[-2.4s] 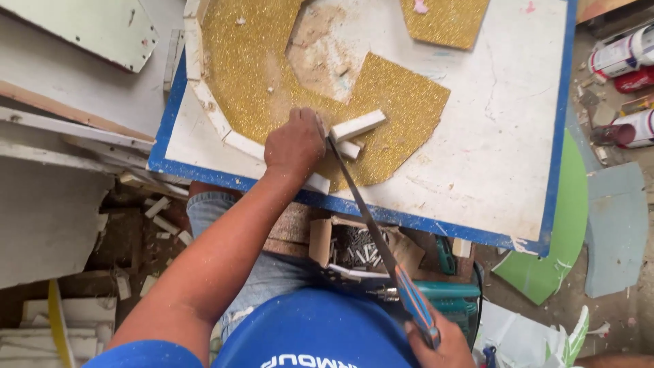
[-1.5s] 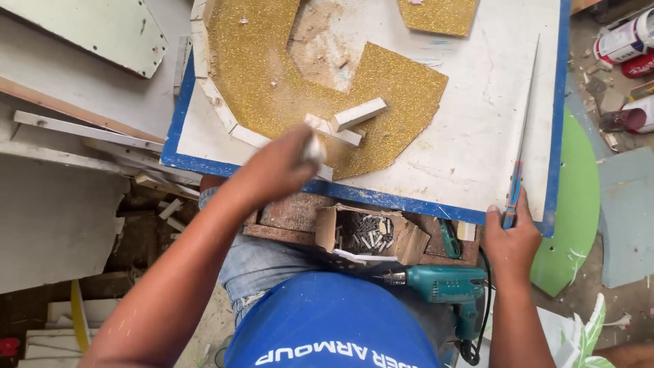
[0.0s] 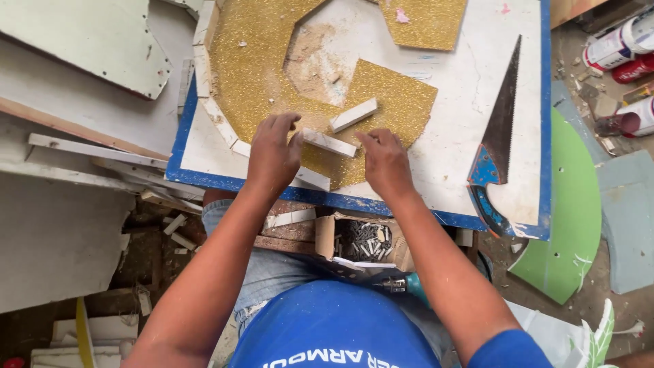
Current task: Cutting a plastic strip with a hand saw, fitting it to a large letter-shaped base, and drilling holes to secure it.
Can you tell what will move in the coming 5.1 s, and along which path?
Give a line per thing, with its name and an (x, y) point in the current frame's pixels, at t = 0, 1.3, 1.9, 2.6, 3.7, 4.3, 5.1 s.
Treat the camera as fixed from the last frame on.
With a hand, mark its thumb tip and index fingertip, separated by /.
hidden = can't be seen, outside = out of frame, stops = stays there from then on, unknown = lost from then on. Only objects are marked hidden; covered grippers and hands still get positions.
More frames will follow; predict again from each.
long white plastic strip: (305, 175) (281, 163) (299, 177) (288, 163) (277, 161) (281, 162) (269, 157)
short thick white plastic strip: (354, 114) (340, 117) (329, 141) (379, 173) (366, 174) (367, 174) (371, 173)
short white plastic strip: (329, 142) (329, 142) (313, 145) (350, 176) (338, 179) stops
left hand: (299, 135)/(299, 119) (245, 130)/(215, 130) (292, 180)/(298, 162) (252, 155)/(251, 150) (240, 154)/(239, 138) (262, 168)/(266, 138) (327, 190)/(323, 179)
right hand: (368, 151)/(358, 138) (356, 127)/(344, 105) (343, 151)/(335, 130) (387, 182)/(379, 167) (371, 181)/(363, 168) stops

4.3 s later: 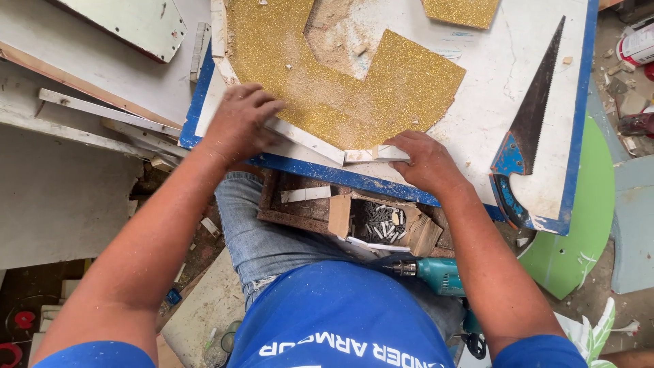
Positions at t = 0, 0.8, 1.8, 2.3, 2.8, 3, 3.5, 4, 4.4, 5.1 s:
long white plastic strip: (298, 136) (287, 130) stops
short thick white plastic strip: (393, 153) (394, 154) (397, 156) (436, 141) (439, 99) (396, 123) (398, 151) (396, 153) (373, 155) (361, 157)
short white plastic strip: (361, 155) (362, 158) (364, 157) (392, 145) (411, 61) (407, 50) stops
left hand: (278, 141)/(285, 110) (345, 168)/(342, 156) (346, 169)/(346, 151) (344, 171)/(345, 150) (343, 170)/(345, 153) (344, 169)/(343, 153) (342, 168)/(341, 155) (340, 171)/(340, 157) (342, 171)/(341, 157) (347, 174)/(344, 154)
right hand: (391, 161)/(384, 143) (393, 163)/(387, 147) (392, 169)/(389, 145) (422, 136)/(420, 141) (423, 99)/(424, 105) (391, 123)/(384, 121) (413, 129)/(422, 114) (405, 159)/(389, 148) (372, 161)/(373, 142) (366, 161)/(360, 148)

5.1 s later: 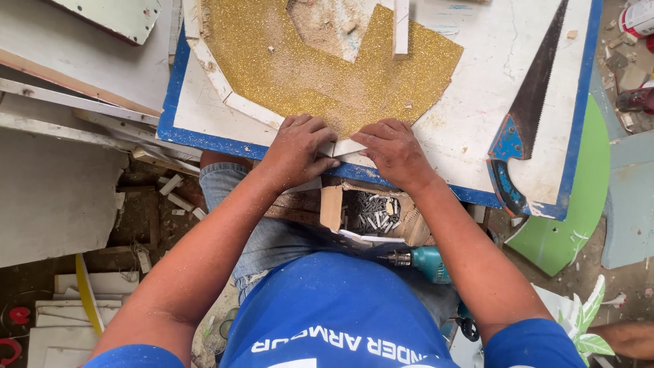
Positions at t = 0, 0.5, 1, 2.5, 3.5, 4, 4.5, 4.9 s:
right hand: (358, 151)/(352, 137) (387, 145)/(378, 128) (388, 147)/(387, 124) (382, 144)/(384, 128) stops

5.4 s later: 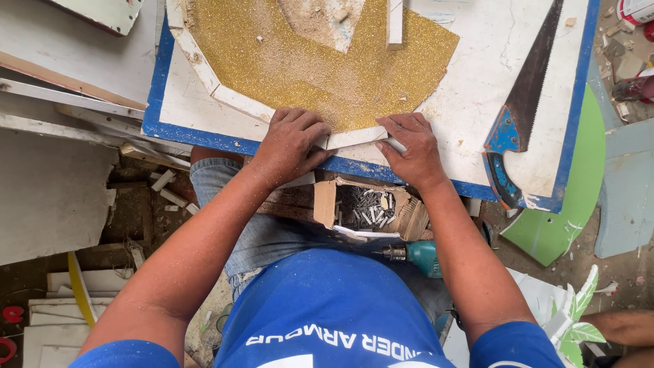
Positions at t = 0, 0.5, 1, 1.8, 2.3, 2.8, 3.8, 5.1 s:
short thick white plastic strip: (357, 137) (357, 137) (357, 138) (357, 137) (357, 137) (357, 138) (468, 123) (467, 125)
short white plastic strip: (394, 20) (394, 20) (394, 20) (394, 20) (394, 20) (394, 20) (394, 20) (324, 31)
left hand: (331, 151)/(328, 135) (331, 152)/(328, 134) (331, 151)/(328, 135) (331, 152)/(328, 136) (330, 151)/(328, 135) (331, 153)/(328, 135) (324, 155)/(324, 122) (264, 137)/(280, 125)
right hand: (377, 140)/(377, 121) (377, 140)/(376, 121) (376, 140)/(375, 120) (372, 141)/(376, 120) (373, 141)/(377, 120) (373, 141)/(376, 122) (449, 151)/(467, 139) (332, 51)/(329, 39)

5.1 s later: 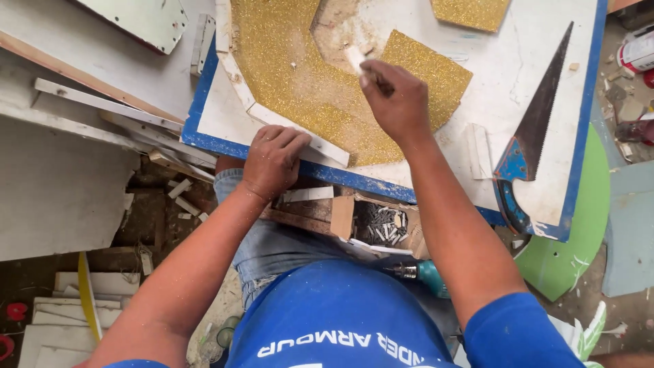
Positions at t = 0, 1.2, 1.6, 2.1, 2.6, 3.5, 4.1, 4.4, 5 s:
large letter-shaped board with gold glitter face: (329, 87) (329, 87) (335, 82) outside outside outside (391, 68) (395, 74) (385, 50)
long white plastic strip: (301, 136) (305, 137) (299, 132) (367, 17) hidden hidden (363, 129) (367, 134) (363, 108)
short thick white plastic strip: (478, 151) (478, 151) (478, 151) (478, 151) (478, 151) (478, 151) (478, 151) (478, 151) (545, 171)
short white plastic strip: (358, 61) (321, 207) stops
left hand: (292, 151)/(308, 140) (304, 144)/(310, 143) (313, 144)/(317, 126) (363, 15)/outside outside outside (341, 92)/(334, 100) (341, 103)/(327, 114) (350, 68)/(330, 80)
right hand: (363, 79)/(361, 69) (422, 160)/(411, 161) (415, 134)/(415, 150) (466, 105)/(427, 117) (416, 5)/(351, 6) outside (473, 89)/(532, 100) (502, 114)/(514, 106) (529, 193)/(554, 180)

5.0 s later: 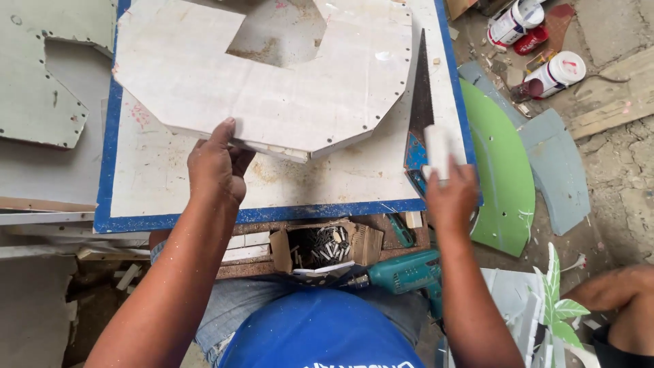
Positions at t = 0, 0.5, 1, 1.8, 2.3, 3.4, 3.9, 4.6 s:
large letter-shaped board with gold glitter face: (271, 90) (275, 117) (287, 120) (301, 122) stops
long white plastic strip: (261, 147) (267, 173) (285, 177) (304, 179) stops
left hand: (231, 118)/(223, 132) (245, 155)/(230, 165) (263, 160)/(252, 169) (248, 173)/(253, 169) (250, 176)/(256, 174) stops
right hand: (435, 174)/(448, 157) (341, 176)/(337, 173) (338, 160)/(329, 171) (360, 166)/(349, 166) (362, 166)/(349, 165) (369, 167)/(352, 165) (369, 169)/(353, 163) (366, 171)/(355, 166)

